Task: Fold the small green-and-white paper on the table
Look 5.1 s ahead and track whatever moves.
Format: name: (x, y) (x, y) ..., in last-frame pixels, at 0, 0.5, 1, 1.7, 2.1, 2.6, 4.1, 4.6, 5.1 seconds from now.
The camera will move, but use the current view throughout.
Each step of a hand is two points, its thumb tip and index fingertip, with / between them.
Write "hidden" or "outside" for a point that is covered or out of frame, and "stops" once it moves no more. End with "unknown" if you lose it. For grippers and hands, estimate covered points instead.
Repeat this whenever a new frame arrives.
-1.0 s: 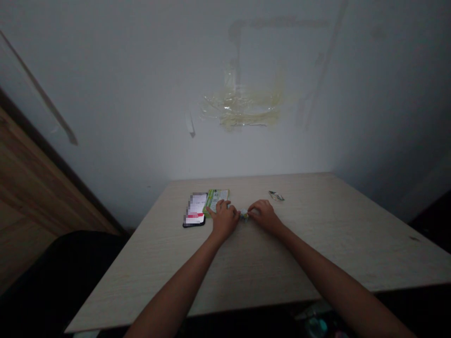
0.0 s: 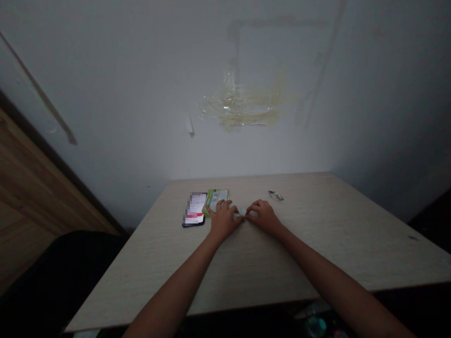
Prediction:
left hand: (242, 218)/(238, 214) (244, 219)/(242, 214) (244, 218)/(243, 215) (245, 217)/(243, 210) (243, 217)/(239, 206) (242, 215)/(243, 208) (243, 212)/(244, 213) (239, 207)/(239, 210) (239, 211)/(240, 214)

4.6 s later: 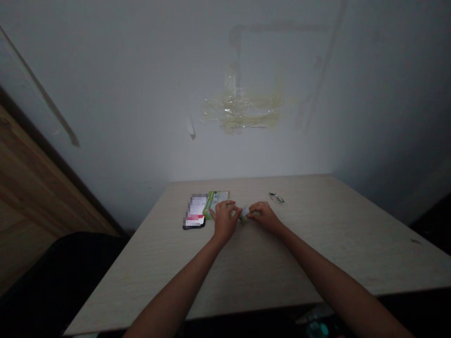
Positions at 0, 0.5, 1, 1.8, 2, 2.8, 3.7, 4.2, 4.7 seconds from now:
left hand: (239, 210)/(240, 212) (240, 213)/(241, 216) (242, 215)/(240, 216) (243, 216)/(241, 206) (244, 218)/(243, 213) (245, 217)/(242, 213) stops

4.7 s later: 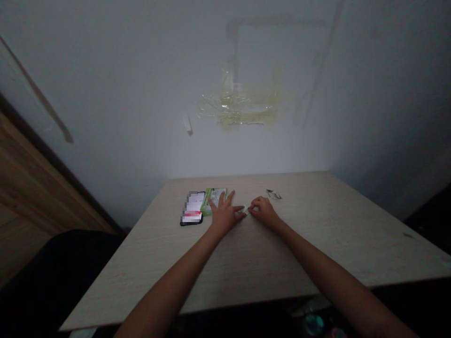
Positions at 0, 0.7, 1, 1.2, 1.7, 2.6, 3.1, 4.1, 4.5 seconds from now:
right hand: (250, 209)/(250, 210) (250, 210)/(247, 208) (250, 210)/(246, 206) (250, 210)/(245, 206) (251, 211)/(251, 212) (252, 217)/(245, 216) (251, 218)/(243, 217) (253, 219)/(247, 219) (251, 219)/(247, 219)

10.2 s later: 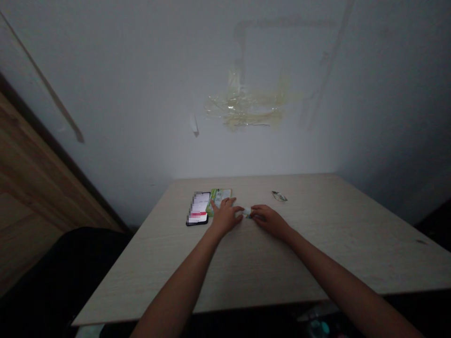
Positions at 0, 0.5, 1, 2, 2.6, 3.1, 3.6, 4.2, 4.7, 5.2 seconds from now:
right hand: (256, 218)/(249, 216) (256, 219)/(251, 218) (257, 219)/(252, 219) (255, 213)/(256, 215) (255, 212)/(255, 210) stops

